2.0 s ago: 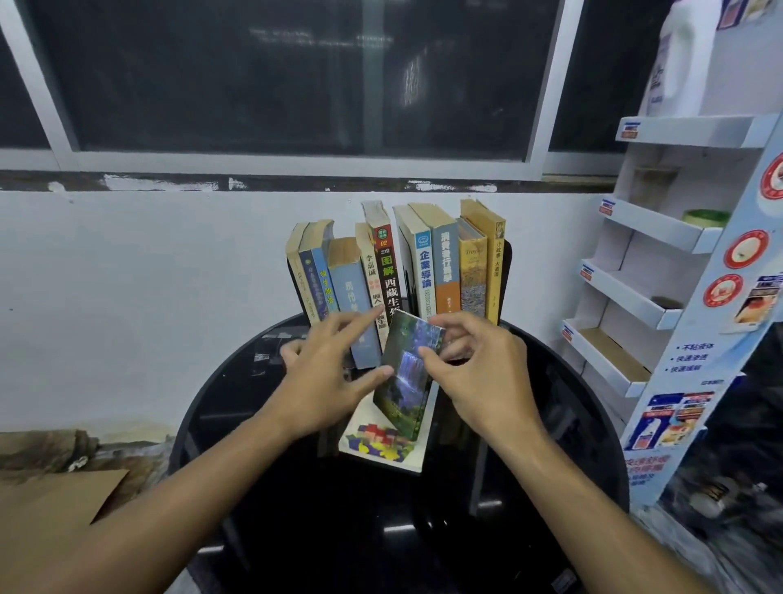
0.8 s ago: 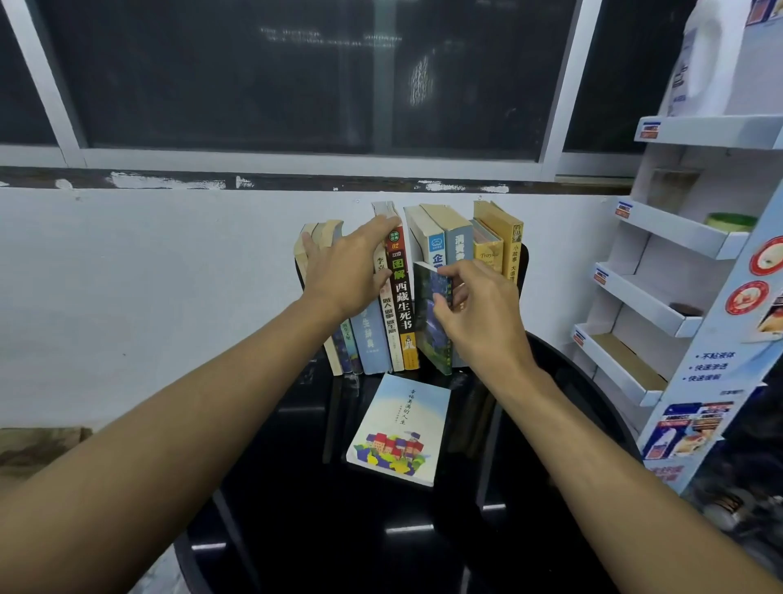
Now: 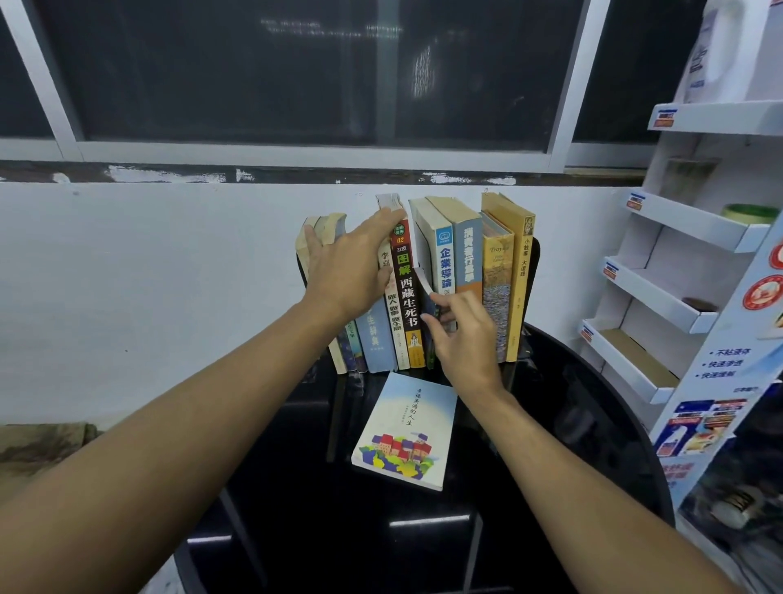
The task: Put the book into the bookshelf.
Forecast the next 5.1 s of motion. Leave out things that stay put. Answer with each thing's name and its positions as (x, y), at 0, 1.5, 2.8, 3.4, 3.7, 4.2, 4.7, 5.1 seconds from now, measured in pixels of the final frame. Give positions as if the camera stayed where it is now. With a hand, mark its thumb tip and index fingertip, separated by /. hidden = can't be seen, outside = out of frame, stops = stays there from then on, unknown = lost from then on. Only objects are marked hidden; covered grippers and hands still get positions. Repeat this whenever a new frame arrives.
thin light blue book with colorful houses: (406, 430) (406, 430) (416, 438) (415, 420) (444, 390) (465, 350) (448, 317) (436, 310)
left hand: (387, 262)/(400, 207) (385, 265)/(399, 208) (414, 455)/(400, 401) (418, 431)/(407, 363) (408, 347)/(407, 288) (407, 260)/(409, 203) (393, 268)/(398, 204) (391, 269)/(397, 208)
right hand: (425, 320)/(431, 298) (426, 325)/(417, 286) (426, 431)/(449, 377) (436, 396)/(455, 346) (458, 354)/(470, 306) (464, 323)/(460, 261) (449, 285)/(443, 230) (440, 280)/(435, 229)

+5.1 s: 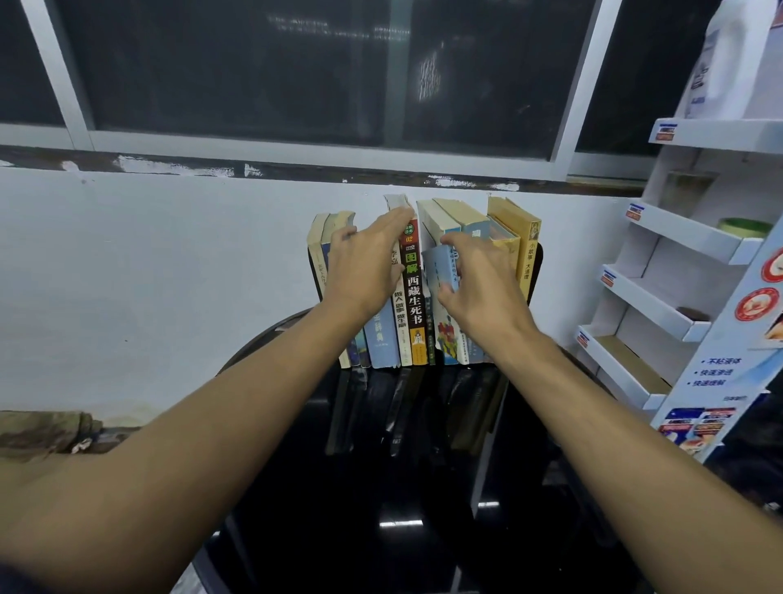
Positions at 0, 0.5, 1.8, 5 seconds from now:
right hand: (447, 279)/(444, 230) (437, 311)/(443, 276) (438, 332)/(439, 275) unknown

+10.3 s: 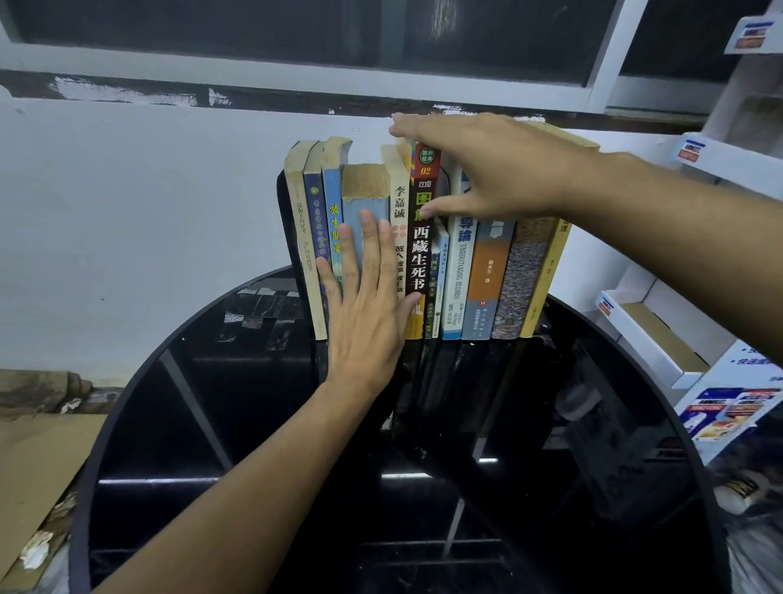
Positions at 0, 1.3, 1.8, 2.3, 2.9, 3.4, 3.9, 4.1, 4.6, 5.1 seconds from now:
left hand: (417, 287)/(375, 221) (419, 287)/(365, 219) (435, 292)/(369, 217) (439, 289)/(370, 214) (447, 288)/(381, 213) (476, 287)/(419, 213) (461, 283)/(418, 216) (461, 284)/(419, 216) (459, 279)/(418, 215) (491, 291)/(454, 220)
right hand: (422, 211)/(396, 120) (421, 208)/(395, 121) (432, 254)/(404, 121) (432, 248)/(409, 126) (456, 227)/(423, 118) (460, 217)/(440, 131) (455, 218)/(450, 133) (456, 215)/(451, 128) (458, 222)/(449, 132) (480, 220)/(464, 137)

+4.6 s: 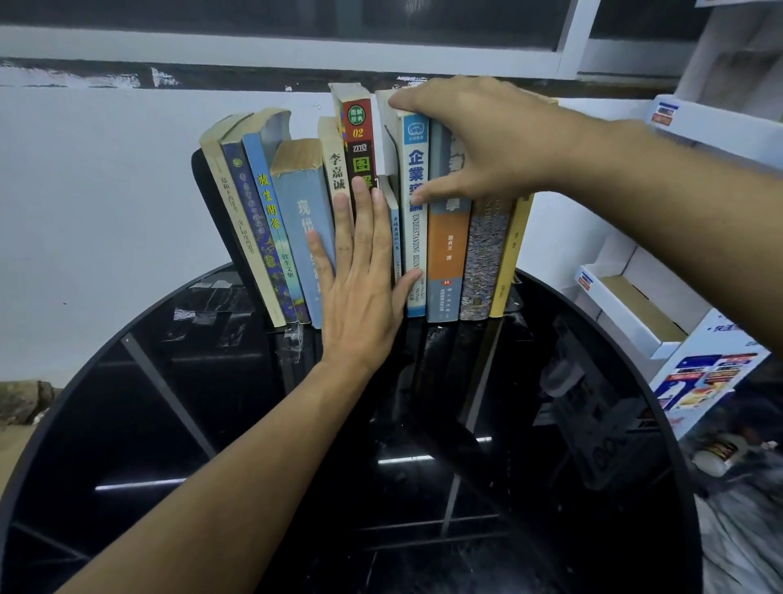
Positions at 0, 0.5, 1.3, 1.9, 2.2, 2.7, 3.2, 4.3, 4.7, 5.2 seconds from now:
left hand: (420, 258)/(368, 190) (455, 269)/(409, 195) (446, 266)/(409, 195) (466, 266)/(427, 189) (473, 261)/(437, 184) (469, 261)/(440, 184) (527, 276)/(479, 181) (514, 271)/(472, 181) stops
right hand: (410, 195)/(395, 95) (434, 191)/(412, 100) (429, 191)/(417, 107) (475, 191)/(446, 91) (482, 181)/(454, 93) (482, 182)/(460, 94) (525, 194)/(479, 95) (520, 189)/(481, 94) stops

